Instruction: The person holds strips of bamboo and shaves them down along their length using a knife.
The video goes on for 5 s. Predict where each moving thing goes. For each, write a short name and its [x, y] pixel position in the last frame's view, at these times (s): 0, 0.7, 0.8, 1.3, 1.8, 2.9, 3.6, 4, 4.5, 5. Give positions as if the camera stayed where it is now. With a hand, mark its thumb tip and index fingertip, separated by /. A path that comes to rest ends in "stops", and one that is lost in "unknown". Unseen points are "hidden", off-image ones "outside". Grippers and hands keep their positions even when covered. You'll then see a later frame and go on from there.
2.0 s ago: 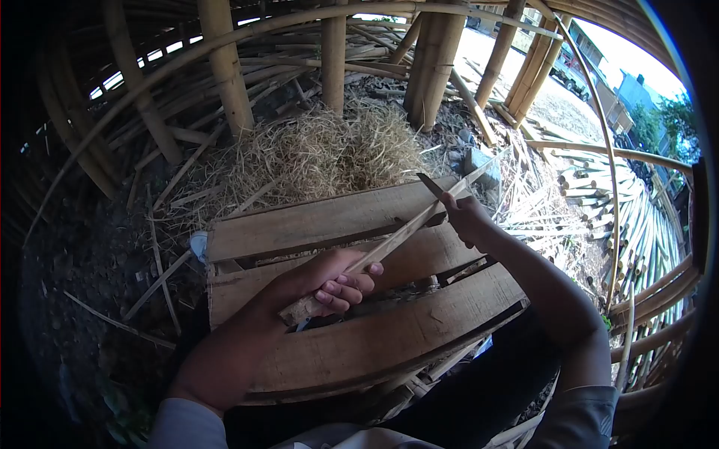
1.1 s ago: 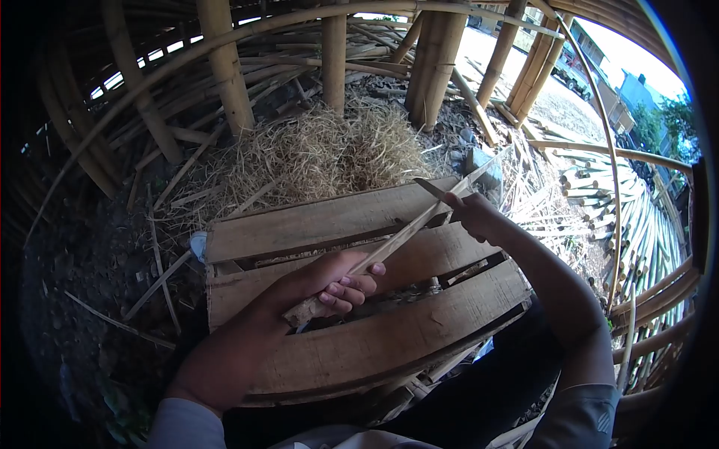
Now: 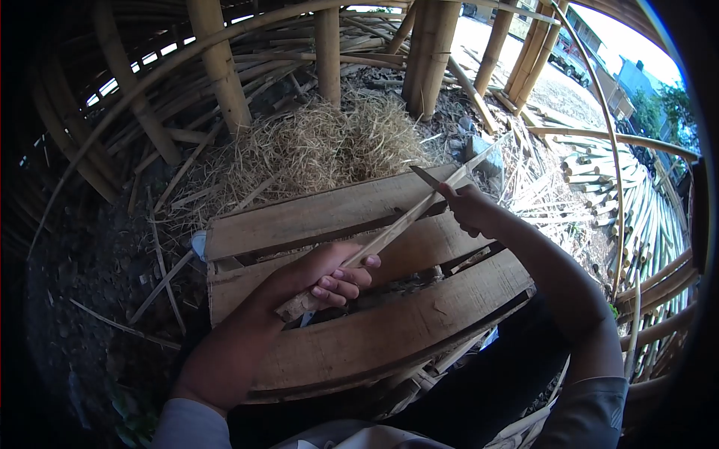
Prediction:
thin bamboo strip: [401, 224] [399, 224] [402, 225] [398, 225] [400, 225] [393, 228] [403, 221] [405, 222] [415, 217] [420, 206]
knife with pink handle: [436, 185] [433, 184] [434, 185] [415, 197] [408, 200] [395, 212] [383, 219] [403, 201] [407, 205] [428, 182]
left hand: [366, 249]/[367, 264] [367, 246]/[369, 264] [367, 246]/[369, 262] [368, 247]/[370, 264] [369, 247]/[373, 265] [367, 247]/[373, 259] [370, 252]/[373, 261] [370, 251]/[374, 263] [380, 246]/[387, 268] [376, 243]/[381, 270]
right hand: [444, 179]/[463, 210] [439, 180]/[459, 211] [439, 181]/[456, 215] [420, 192]/[434, 226] [410, 200]/[425, 229] [402, 205]/[417, 229] [393, 219]/[414, 252] [409, 198]/[427, 233] [399, 213]/[413, 244] [430, 181]/[445, 210]

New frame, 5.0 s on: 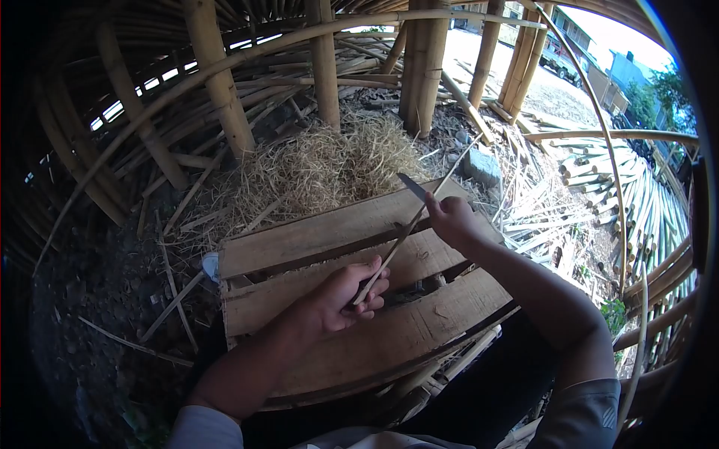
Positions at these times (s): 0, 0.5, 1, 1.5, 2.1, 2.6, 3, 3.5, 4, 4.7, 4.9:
thin bamboo strip: [416, 219] [410, 215] [401, 215] stops
knife with pink handle: [425, 196] [402, 217] [410, 206] [406, 212] [412, 207] [400, 212] [397, 213] [410, 204] [406, 208] [382, 227] [381, 226]
left hand: [378, 255]/[384, 279] [372, 252]/[375, 271] [367, 253]/[369, 268] [372, 251]/[375, 264] [369, 247]/[371, 263] stops
right hand: [426, 195]/[442, 221] [408, 214]/[422, 242] [415, 206]/[428, 236] [411, 207]/[426, 237] [412, 202]/[431, 231] [408, 210]/[427, 238] [403, 211]/[424, 242] [413, 201]/[433, 230] [410, 205]/[428, 235] [388, 224]/[405, 254] [389, 222]/[408, 249]

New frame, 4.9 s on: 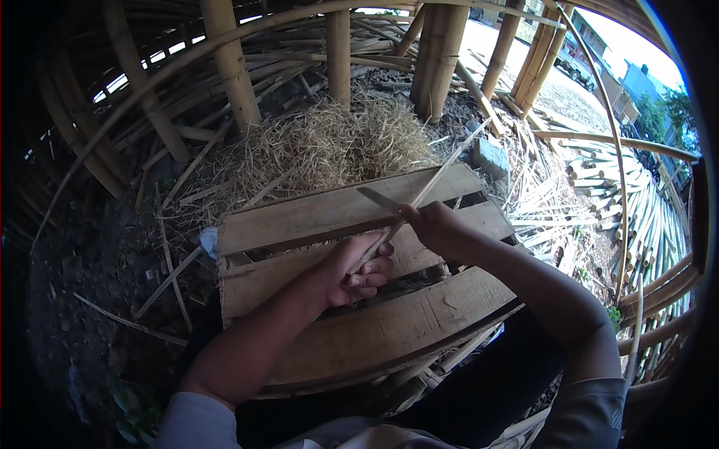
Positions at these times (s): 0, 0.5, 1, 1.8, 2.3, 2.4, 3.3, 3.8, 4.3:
knife with pink handle: [394, 208] [391, 211] [393, 209] [402, 204] [400, 205] [381, 222] [366, 244] [371, 235] [397, 212]
left hand: [383, 232]/[382, 251] [385, 236]/[383, 253] [379, 232]/[382, 245] [374, 226]/[391, 228] [377, 228]/[396, 227] [373, 231]/[394, 228] [373, 233]/[398, 233] [372, 224]/[385, 237] [370, 227]/[386, 226]
right hand: [403, 204]/[420, 234] [398, 212]/[416, 244] [405, 207]/[414, 238] [409, 204]/[411, 234] [406, 206]/[410, 239] [394, 226]/[394, 256] [381, 244]/[382, 265] [388, 237]/[387, 266] [401, 220]/[403, 254]

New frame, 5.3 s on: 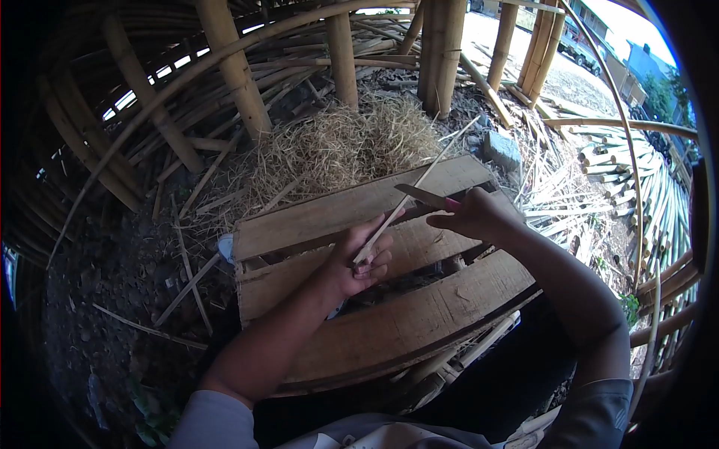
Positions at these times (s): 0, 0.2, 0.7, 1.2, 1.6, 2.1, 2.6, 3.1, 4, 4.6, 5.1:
thin bamboo strip: [413, 189] [416, 187] [416, 186] [421, 189] [442, 212] [428, 225] [423, 217] [419, 226] [423, 222] [417, 225] [416, 225]
knife with pink handle: [438, 202] [439, 204] [451, 260] [454, 152] [454, 177] [414, 205] [444, 183] [445, 187] [453, 175] [426, 200] [423, 201]
left hand: [380, 217]/[403, 214] [379, 216]/[401, 217] [378, 215]/[402, 215] [384, 218]/[411, 221] [396, 228]/[423, 234] [407, 251]/[423, 261] [401, 242]/[404, 252] stops
right hand: [432, 223]/[461, 225] [435, 232]/[458, 232] [470, 277]/[488, 265] [454, 159]/[464, 185] [444, 191]/[454, 211] [426, 210]/[445, 230] [451, 181]/[468, 211] [449, 186]/[459, 214] [456, 172]/[477, 200] [432, 195]/[450, 224] [429, 197]/[443, 213]

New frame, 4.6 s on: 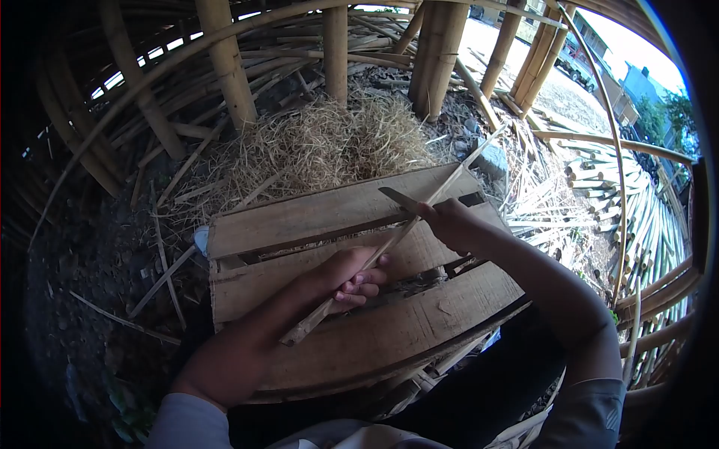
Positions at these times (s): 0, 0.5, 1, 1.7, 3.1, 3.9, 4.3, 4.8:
thin bamboo strip: [401, 233] [400, 233] [398, 232] [403, 231] [343, 263] [345, 269] [344, 277] [340, 273]
knife with pink handle: [412, 207] [408, 207] [398, 215] [408, 203] [378, 226] [357, 254] [375, 232] [353, 261]
left hand: [382, 250]/[383, 261] [381, 252]/[383, 264] [378, 250]/[381, 262] [382, 244]/[387, 259] [271, 341]/[298, 326] [292, 340]/[320, 324] [292, 342]/[320, 326] [287, 338]/[317, 324]
right hand: [419, 203]/[435, 233] [415, 204]/[428, 221] [405, 209]/[425, 243] [415, 202]/[427, 235] [387, 229]/[397, 243] [361, 256]/[384, 277] [384, 233]/[404, 257] [361, 259]/[381, 279]

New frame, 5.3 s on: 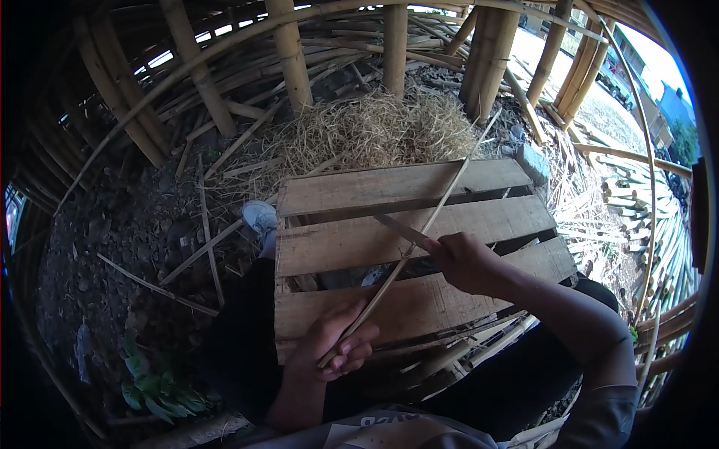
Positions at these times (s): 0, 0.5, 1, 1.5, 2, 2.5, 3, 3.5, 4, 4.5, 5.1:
knife with pink handle: [417, 238] [428, 234] [430, 227] [427, 209] [422, 220] [400, 251] [387, 272] [385, 284] [382, 289] [400, 267] [404, 282]
left hand: [356, 302]/[384, 293] [358, 301]/[384, 290] [362, 310]/[393, 294] [358, 306]/[393, 292] [361, 308]/[394, 292] [366, 310]/[395, 297] [365, 308]/[392, 293] [366, 307]/[392, 292] [365, 306]/[391, 294] [376, 305]/[400, 293] [376, 305]/[398, 295]
right hand: [429, 241]/[443, 259] [435, 228]/[452, 251] [434, 226]/[450, 249] [437, 218]/[447, 235] [432, 231]/[443, 247] [412, 255]/[424, 271] [404, 271]/[417, 284] [403, 281]/[411, 292] [398, 290]/[403, 298] [402, 288]/[421, 291] [408, 307]/[423, 308]

